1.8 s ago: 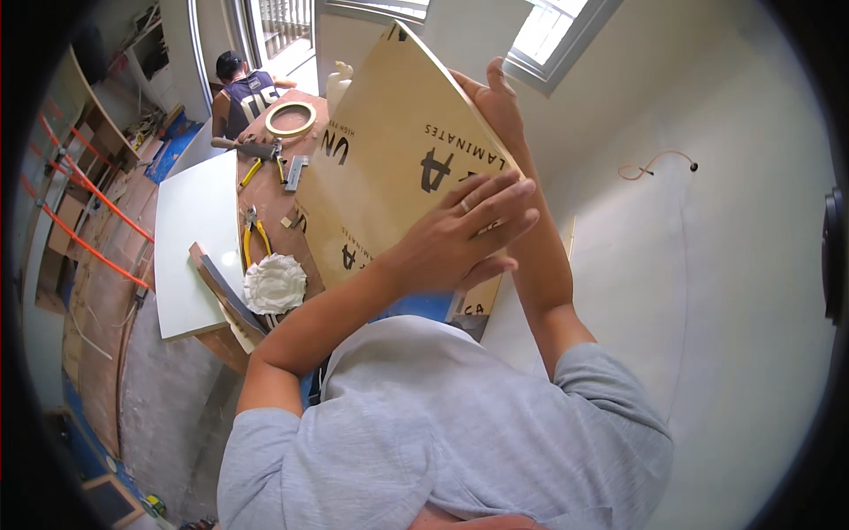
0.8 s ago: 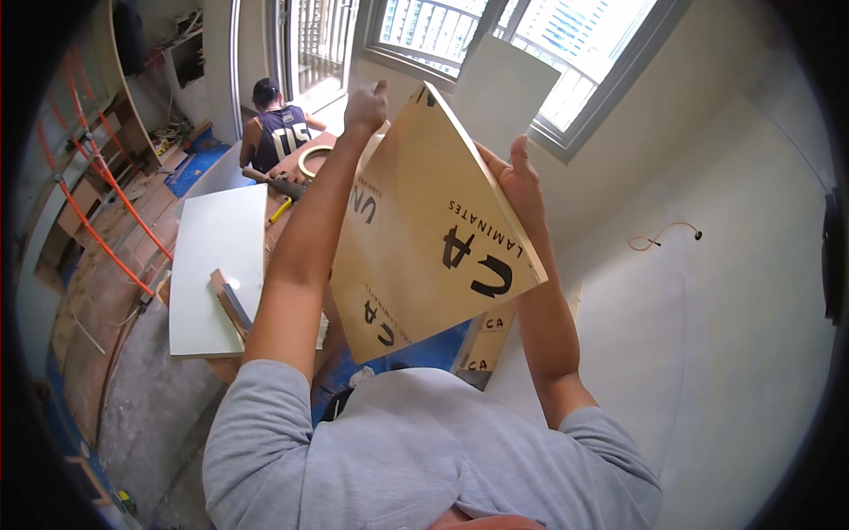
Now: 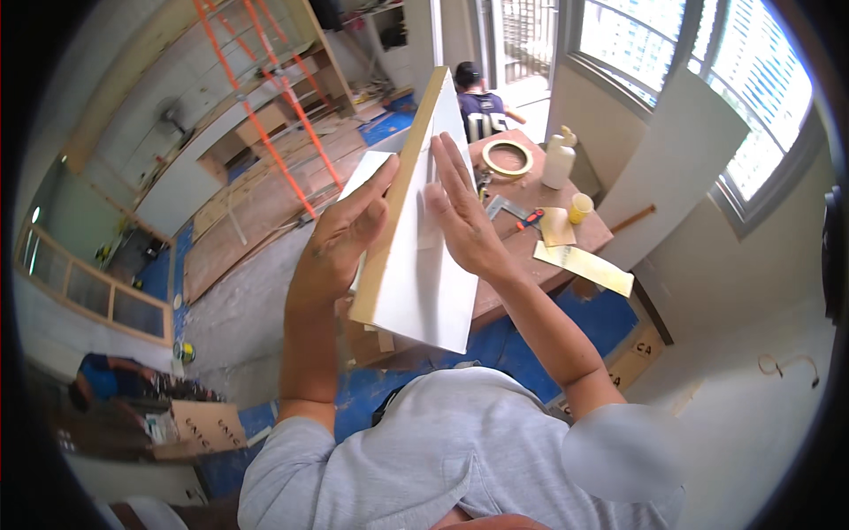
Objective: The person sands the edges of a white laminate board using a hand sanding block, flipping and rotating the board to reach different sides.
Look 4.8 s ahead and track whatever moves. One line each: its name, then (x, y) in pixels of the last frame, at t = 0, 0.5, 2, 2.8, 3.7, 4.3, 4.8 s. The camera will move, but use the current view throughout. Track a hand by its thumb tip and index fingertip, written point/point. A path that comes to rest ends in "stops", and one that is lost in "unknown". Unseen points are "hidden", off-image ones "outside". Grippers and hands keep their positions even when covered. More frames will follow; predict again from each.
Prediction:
white laminate board with tan printed backing: (422, 225) (410, 243) (480, 195) (486, 194) (510, 182) (549, 186) (529, 207)
left hand: (382, 201)/(391, 164) (348, 326)/(296, 244) (400, 131)/(408, 112) (372, 76)/(382, 69) (380, 60)/(390, 59) (512, 56)/(520, 54) unknown
right hand: (430, 189)/(439, 142) (383, 186)/(353, 135) (483, 153)/(505, 118) (474, 135)/(476, 116) (581, 194)/(629, 154) (574, 190)/(609, 160) (402, 302)/(406, 288)

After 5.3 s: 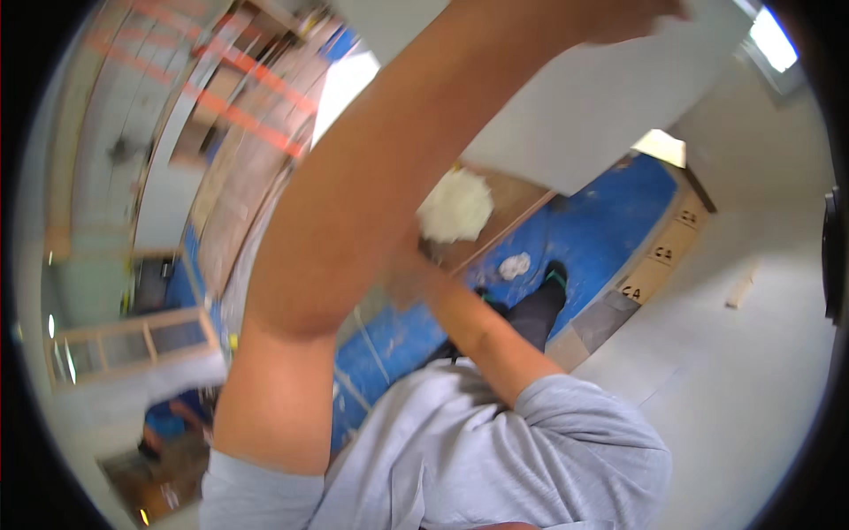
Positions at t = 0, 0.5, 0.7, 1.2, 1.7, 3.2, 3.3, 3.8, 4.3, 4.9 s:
white laminate board with tan printed backing: (564, 99) (566, 59) (575, 62) (578, 61) (558, 59) (602, 54) (601, 54) (620, 50) (628, 53) (629, 55)
long wooden sanding block with black sandpaper: (445, 225) (516, 246) (700, 254) (688, 237) (785, 151) outside outside outside (672, 51) outside
right hand: (374, 237)/(394, 196) (550, 311)/(535, 262) (693, 333)/(694, 275) (702, 251)/(689, 223) (768, 217)/(773, 181) (695, 26)/outside (680, 31)/(698, 1) (687, 45)/(711, 17) (663, 127)/(685, 97) (649, 95)/(674, 58)

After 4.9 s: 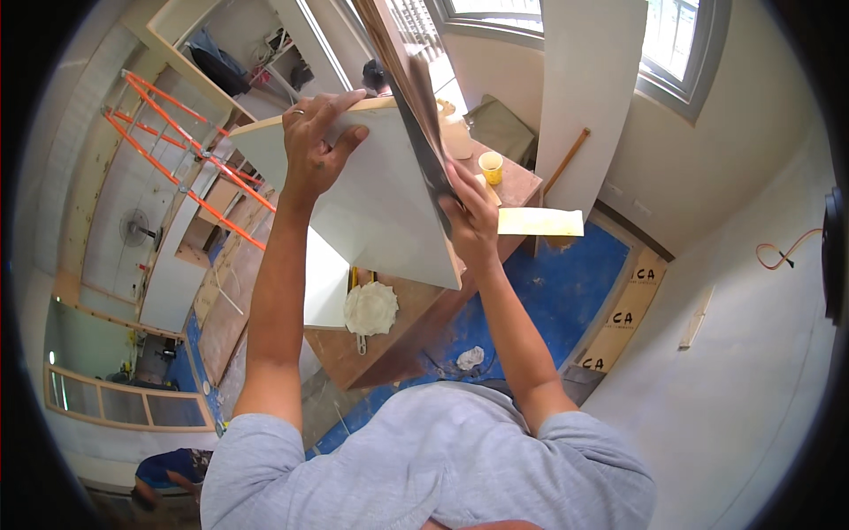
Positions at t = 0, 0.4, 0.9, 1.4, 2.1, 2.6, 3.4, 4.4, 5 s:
white laminate board with tan printed backing: (365, 199) (373, 197) (374, 196) (374, 195) (366, 202) (336, 194) (327, 207) (348, 183) (336, 192)
long wooden sanding block with black sandpaper: (418, 113) (460, 106) (407, 104) (458, 90) (529, 150) (350, 128) (330, 117) (335, 328) (360, 323)
left hand: (372, 128)/(363, 94) (371, 127)/(361, 92) (372, 128)/(361, 94) (371, 127)/(362, 92) (356, 125)/(351, 95) (281, 109)/(347, 93) (337, 117)/(357, 102) (327, 330)/(322, 317) (374, 324)/(361, 319)
right hand: (443, 202)/(447, 165) (463, 164)/(473, 129) (435, 174)/(438, 135) (461, 133)/(472, 93) (512, 213)/(520, 182) (348, 164)/(355, 129) (456, 134)/(456, 103) (383, 129)/(363, 118) (372, 108)/(352, 120)

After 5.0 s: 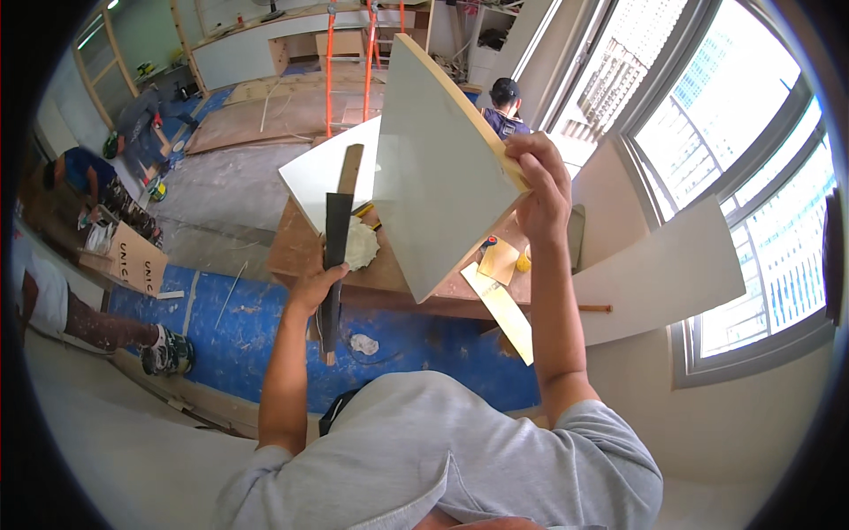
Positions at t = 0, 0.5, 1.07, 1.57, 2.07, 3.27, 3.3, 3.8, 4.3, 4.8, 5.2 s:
long wooden sanding block with black sandpaper: (337, 252) (351, 222) (394, 56) (393, 78) (393, 65) (390, 98) (386, 99) (391, 97) (393, 55) (393, 59) (390, 66)
left hand: (345, 264)/(340, 249) (356, 216)/(345, 201) (411, 24)/(397, 11) (403, 44)/(398, 37) (399, 35)/(391, 22) (383, 62)/(372, 57) (381, 66)/(370, 61) (391, 81)/(378, 65) (398, 20)/(386, 15) (396, 22)/(383, 14) (389, 28)/(381, 22)
right hand: (528, 158)/(508, 146) (434, 66)/(427, 51) (408, 68)/(405, 54) (435, 67)/(428, 49) (431, 65)/(422, 47) (389, 39)/(374, 40) (389, 39)/(374, 40) (402, 37)/(389, 37) (402, 44)/(394, 44) (404, 39)/(398, 41) (401, 39)/(391, 44)

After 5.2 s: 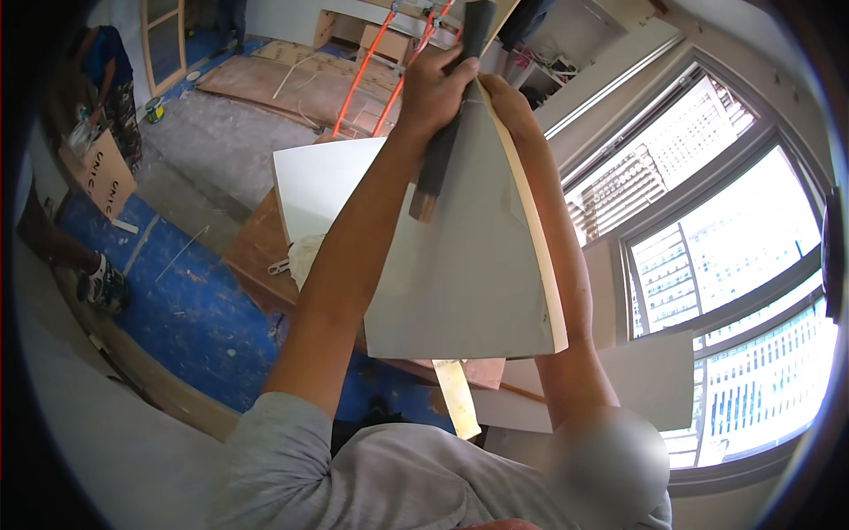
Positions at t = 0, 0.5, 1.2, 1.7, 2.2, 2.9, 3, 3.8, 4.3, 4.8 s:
white laminate board with tan printed backing: (464, 245) (468, 242) (438, 241) (446, 236) (452, 244) (452, 248) (458, 248) (456, 239) (474, 263) (479, 264)
long wooden sanding block with black sandpaper: (451, 109) (453, 120) (439, 98) (414, 116) (443, 188) (482, 149) (486, 168) (430, 193) (500, 189) (498, 244)
left hand: (472, 65)/(465, 53) (472, 83)/(463, 59) (468, 53)/(458, 38) (434, 78)/(429, 63) (458, 170)/(449, 143) (515, 108)/(507, 76) (516, 138)/(510, 107) (441, 175)/(435, 140) (526, 178)/(519, 140) (511, 243)/(510, 201)
right hand: (476, 83)/(461, 82) (489, 82)/(473, 82) (448, 78)/(439, 74) (470, 79)/(452, 80) (467, 101)/(457, 93) (467, 97)/(451, 94) (475, 101)/(463, 97) (481, 117)/(462, 109) (507, 164)/(494, 136) (503, 163)/(490, 143)

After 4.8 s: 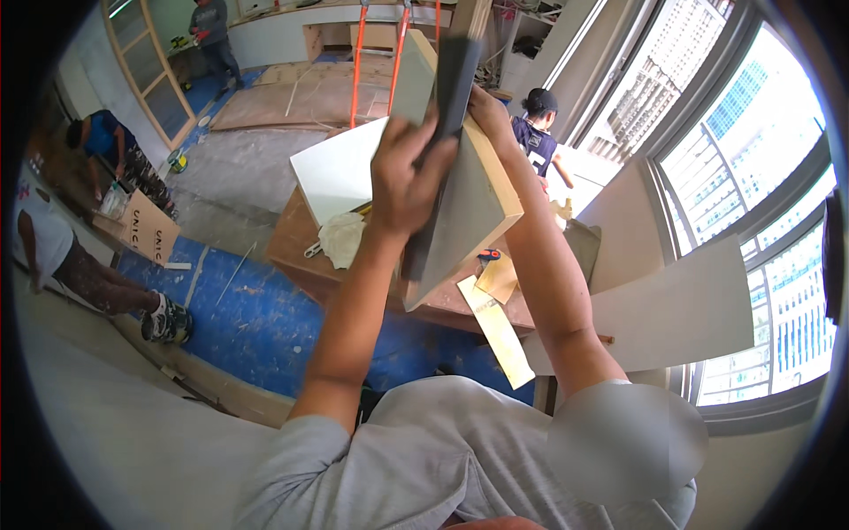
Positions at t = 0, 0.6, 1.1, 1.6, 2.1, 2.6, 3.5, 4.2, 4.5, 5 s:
white laminate board with tan printed backing: (462, 185) (456, 181) (466, 194) (456, 193) (423, 100) (456, 193) (426, 100) (464, 198) (423, 128) (429, 124)
long wooden sanding block with black sandpaper: (440, 148) (427, 153) (454, 122) (450, 139) (479, 175) (436, 205) (494, 182) (446, 229) (469, 214) (475, 218)
left hand: (451, 143)/(439, 110) (430, 151)/(418, 116) (475, 98)/(460, 58) (476, 107)/(461, 67) (497, 174)/(483, 125) (443, 203)/(430, 155) (501, 196)/(488, 146) (455, 250)/(439, 213) (483, 232)/(466, 200) (486, 231)/(467, 190)
right hand: (449, 88)/(436, 77) (440, 85)/(430, 71) (483, 109)/(457, 103) (465, 105)/(445, 110) (468, 102)/(450, 115) (473, 138)/(456, 105) (494, 145)/(464, 131) (479, 142)/(458, 108) (481, 145)/(459, 108) (480, 147)/(464, 116)

